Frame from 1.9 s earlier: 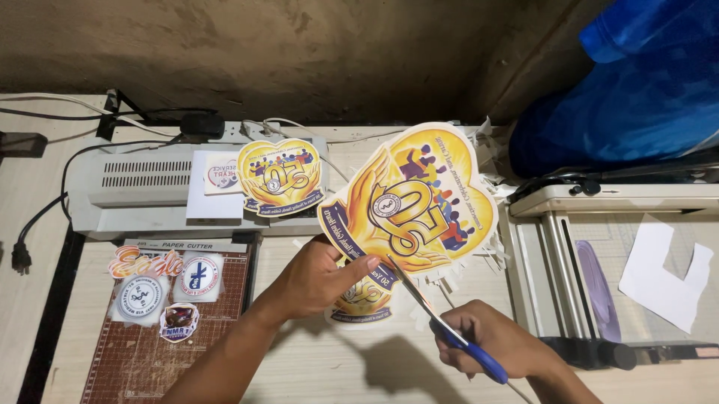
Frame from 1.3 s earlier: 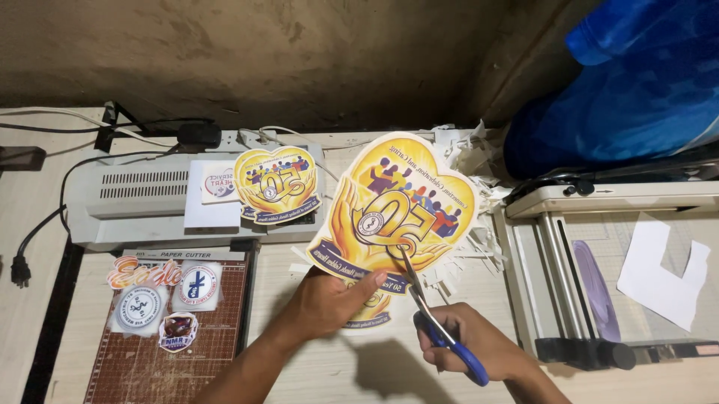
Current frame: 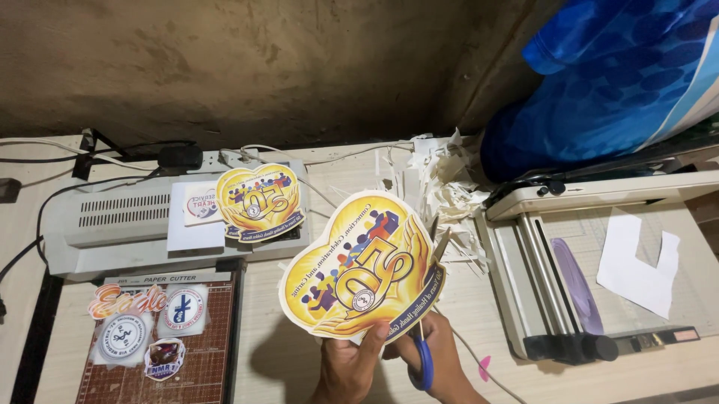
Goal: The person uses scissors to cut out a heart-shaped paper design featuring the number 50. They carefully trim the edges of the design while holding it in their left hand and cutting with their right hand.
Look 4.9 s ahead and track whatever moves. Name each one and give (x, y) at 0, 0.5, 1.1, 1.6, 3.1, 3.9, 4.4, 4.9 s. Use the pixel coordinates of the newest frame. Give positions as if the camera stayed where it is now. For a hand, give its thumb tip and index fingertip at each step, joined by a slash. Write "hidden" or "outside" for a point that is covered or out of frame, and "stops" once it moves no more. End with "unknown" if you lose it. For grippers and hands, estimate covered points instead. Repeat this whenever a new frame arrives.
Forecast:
large yellow heart-shaped 50 paper design: (362, 267) (352, 260) (346, 261) (353, 273) (362, 288) (339, 276) (339, 274) (337, 279)
blue-handled scissors: (419, 328) (430, 326) (434, 324) (440, 332) (442, 349) (453, 320) (472, 324) (471, 323)
left hand: (385, 327)/(389, 305) (366, 317)/(373, 298) (356, 317)/(364, 297) (349, 322)/(363, 307) (361, 334)/(378, 317) (316, 320)/(336, 301) (301, 313)/(327, 284) (301, 315)/(324, 286)
right hand: (389, 330)/(385, 322) (405, 333)/(411, 339) (409, 340)/(419, 347) (408, 340)/(411, 334) (407, 337)/(409, 334) (443, 353)/(455, 353) (485, 358)/(501, 352) (478, 357)/(487, 353)

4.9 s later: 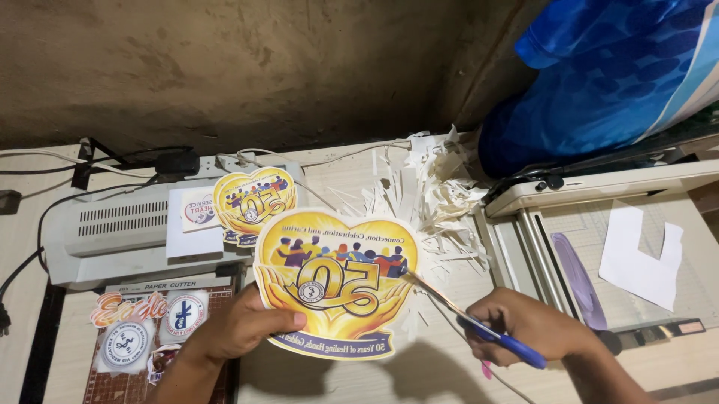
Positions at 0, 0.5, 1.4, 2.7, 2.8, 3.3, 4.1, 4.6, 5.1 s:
large yellow heart-shaped 50 paper design: (335, 283) (343, 285) (363, 294) (344, 262) (338, 262) (348, 271) (341, 270) (343, 277) (341, 279)
blue-handled scissors: (471, 322) (455, 319) (445, 349) (427, 307) (417, 310) (421, 312) (432, 314) (438, 318) (440, 317)
left hand: (299, 320)/(321, 290) (314, 323)/(335, 308) (349, 337)/(362, 305) (321, 372)/(328, 336) (349, 360)/(350, 325) (330, 303)/(340, 297) (324, 304)/(331, 298) (312, 302)/(321, 298) (308, 302)/(319, 294)
right hand: (479, 356)/(488, 352) (453, 363)/(460, 353) (410, 341)/(403, 333) (404, 329)/(413, 338) (394, 330)/(404, 339) (398, 340)/(405, 342) (413, 339)/(424, 345) (422, 352)/(429, 352) (429, 350)/(442, 352)

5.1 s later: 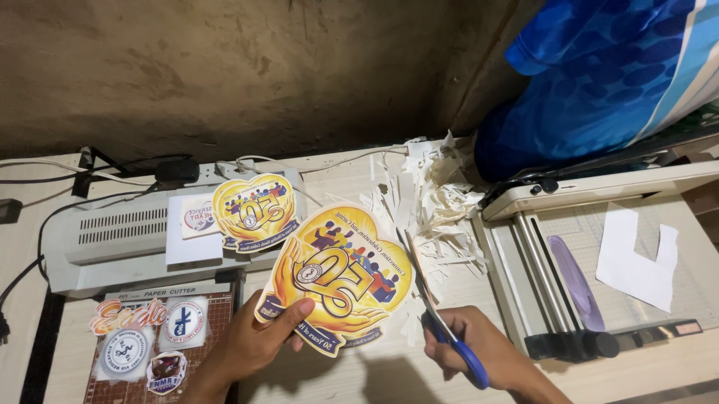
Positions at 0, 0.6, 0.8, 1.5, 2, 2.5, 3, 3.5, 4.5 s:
large yellow heart-shaped 50 paper design: (338, 281) (331, 281) (329, 279) (343, 295) (343, 297) (352, 298) (372, 303) (376, 308) (367, 321)
blue-handled scissors: (436, 318) (450, 320) (451, 319) (443, 318) (448, 317) (448, 318) (449, 357) (448, 364) (444, 327)
left hand: (306, 304)/(317, 296) (298, 301)/(305, 307) (295, 298)/(303, 299) (306, 309)/(292, 332) (304, 309)/(293, 336) (312, 313)/(311, 331) (338, 323)/(347, 325) (338, 327)/(348, 318) (327, 331)/(322, 354)
right hand: (425, 351)/(438, 353) (452, 354)/(463, 357) (451, 355)/(465, 360) (439, 364)/(449, 350) (455, 356)/(468, 351) (449, 364)/(458, 355) (407, 357)/(401, 330) (413, 351)/(408, 337) (418, 355)/(405, 329)

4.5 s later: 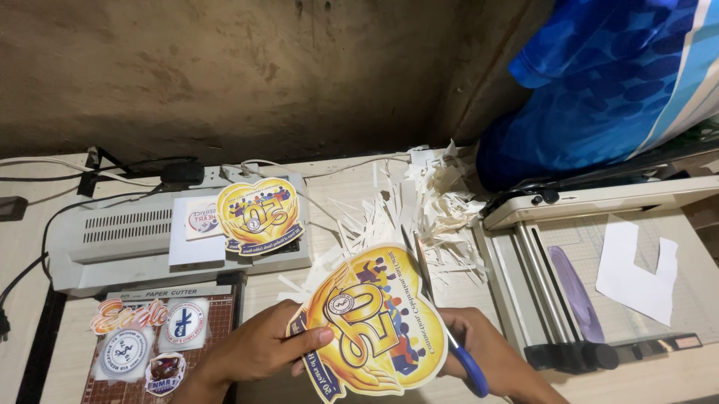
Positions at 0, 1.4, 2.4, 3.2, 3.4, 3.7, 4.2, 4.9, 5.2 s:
large yellow heart-shaped 50 paper design: (371, 323) (341, 269) (344, 289) (327, 286) (330, 287) (336, 291) (334, 290) (351, 300) (370, 310)
blue-handled scissors: (446, 331) (412, 317) (414, 327) (427, 327) (430, 330) (428, 327) (434, 326) (438, 326) (444, 356)
left hand: (331, 332)/(325, 355) (343, 320)/(348, 275) (329, 313)/(331, 290) (302, 304)/(310, 280) (301, 305)/(308, 283) (308, 312)/(317, 294) (304, 309)/(314, 286) (320, 318)/(331, 308) (345, 336)/(354, 316)
right hand: (420, 359)/(407, 332) (392, 339)/(401, 347) (393, 351)/(399, 355) (415, 356)/(426, 363) (418, 364)/(428, 366) (414, 364)/(421, 358) (427, 358)/(441, 361) (423, 362)/(429, 355) (407, 351)/(403, 338)

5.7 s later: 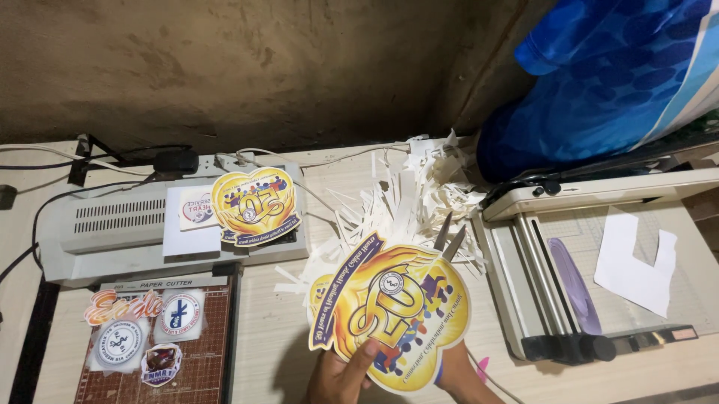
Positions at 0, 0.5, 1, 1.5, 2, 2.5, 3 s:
large yellow heart-shaped 50 paper design: (389, 314) (357, 286) (339, 284) (340, 285) (339, 284) (354, 305) (346, 302)
blue-handled scissors: (443, 309) (444, 331) (446, 322) (445, 323) (444, 323) (445, 329) (450, 323)
left hand: (373, 339)/(378, 318) (320, 302)/(339, 287) (303, 291)/(321, 277) (302, 291)/(319, 273) (303, 289)/(321, 276) (318, 303)/(334, 308) (310, 292)/(331, 281)
right hand: (408, 339)/(408, 310) (420, 343)/(418, 336) (440, 362)/(447, 358) (436, 360)/(452, 361) (433, 360)/(449, 364) (428, 365)/(434, 354) (440, 357)/(454, 356)

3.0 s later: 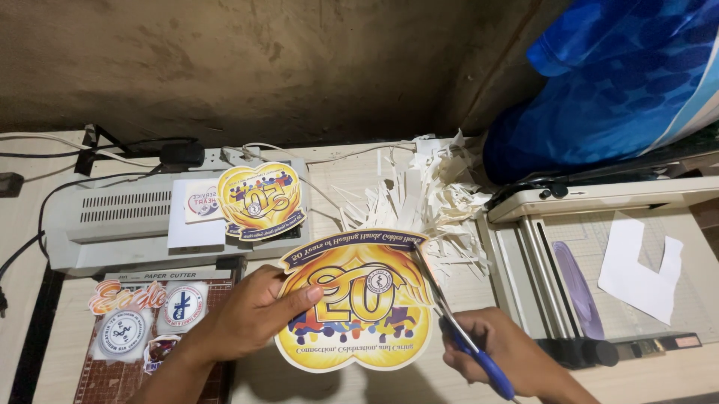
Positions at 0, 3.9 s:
large yellow heart-shaped 50 paper design: (353, 301) (398, 329)
blue-handled scissors: (455, 324) (485, 361)
left hand: (317, 289)/(338, 279) (353, 275)/(354, 269)
right hand: (444, 358)/(458, 357) (452, 385)/(442, 364)

